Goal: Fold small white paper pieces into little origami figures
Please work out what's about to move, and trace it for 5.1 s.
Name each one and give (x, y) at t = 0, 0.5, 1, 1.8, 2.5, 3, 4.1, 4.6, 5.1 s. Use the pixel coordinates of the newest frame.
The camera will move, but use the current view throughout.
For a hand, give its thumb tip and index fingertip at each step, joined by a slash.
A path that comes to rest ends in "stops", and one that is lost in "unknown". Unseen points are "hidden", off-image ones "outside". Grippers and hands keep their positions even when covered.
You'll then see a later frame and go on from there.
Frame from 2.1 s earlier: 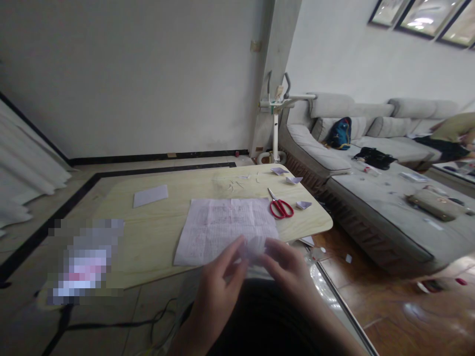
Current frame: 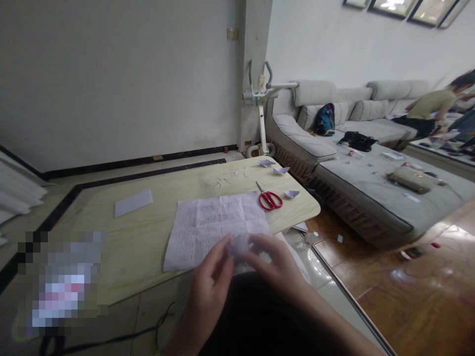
small white origami boat: (240, 244) (240, 247) (237, 246) (233, 246) (237, 252) (239, 256) (245, 261) stops
left hand: (230, 256)/(232, 238) (231, 255)/(233, 238) (229, 249)/(233, 237) (235, 246)/(232, 232) (231, 261)/(227, 239) (231, 263)/(235, 244) (241, 269)/(243, 249) (242, 270)/(244, 253) (242, 264)/(245, 251)
right hand: (242, 254)/(242, 247) (239, 256)/(244, 247) (239, 257)/(238, 245) (240, 254)/(234, 235) (251, 260)/(243, 241) (248, 268)/(239, 240) (252, 265)/(241, 247) (252, 267)/(245, 252) (253, 263)/(247, 255)

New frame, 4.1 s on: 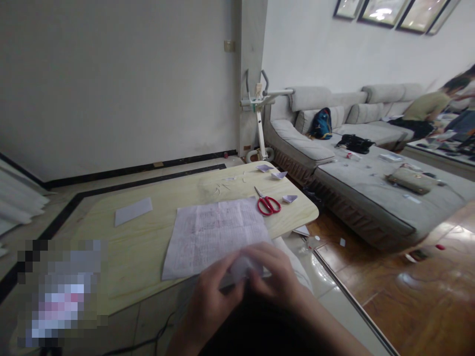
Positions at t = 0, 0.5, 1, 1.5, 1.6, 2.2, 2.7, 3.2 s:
right hand: (250, 271)/(239, 253) (249, 273)/(242, 258) (251, 269)/(244, 261) (251, 267)/(243, 259) (252, 268)/(242, 259) (250, 266)/(240, 259) (251, 251)/(249, 257) (245, 257)/(244, 262)

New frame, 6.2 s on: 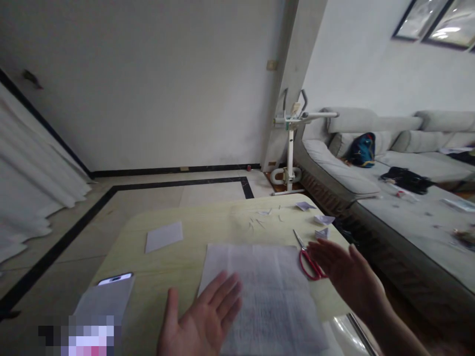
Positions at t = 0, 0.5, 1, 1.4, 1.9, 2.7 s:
right hand: (348, 244)/(322, 241) (369, 340)/(312, 277) (339, 320)/(274, 300) (378, 334)/outside outside/(326, 327) outside

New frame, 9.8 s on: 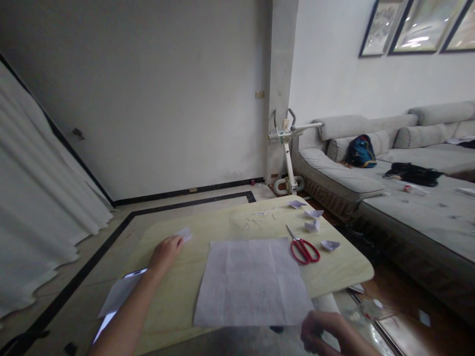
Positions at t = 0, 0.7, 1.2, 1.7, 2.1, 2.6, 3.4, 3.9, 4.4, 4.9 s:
small white rectangular paper sheet: (182, 235) (203, 234) (256, 281) (258, 282) (258, 283) (257, 283) (253, 281) stops
left hand: (181, 241)/(183, 245) (191, 230)/(192, 230) (247, 271)/(247, 274) (248, 273)/(249, 277) (249, 274)/(248, 278) (246, 275)/(245, 284) (243, 275)/(243, 284) (246, 275)/(236, 263) (247, 282)/(247, 273) (248, 281)/(245, 267)

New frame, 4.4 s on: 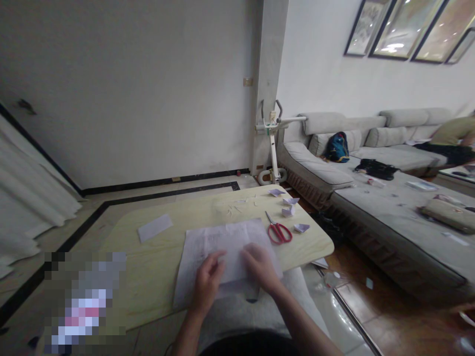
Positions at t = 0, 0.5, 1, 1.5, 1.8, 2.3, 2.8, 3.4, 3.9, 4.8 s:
right hand: (242, 252)/(245, 261) (241, 256)/(241, 240) (240, 266)/(236, 249) (240, 262)/(237, 252) (241, 259)/(239, 252) (241, 255)/(239, 253) (240, 257)/(240, 259) (237, 261)/(241, 266) (236, 262)/(245, 268) (236, 260)/(244, 267)

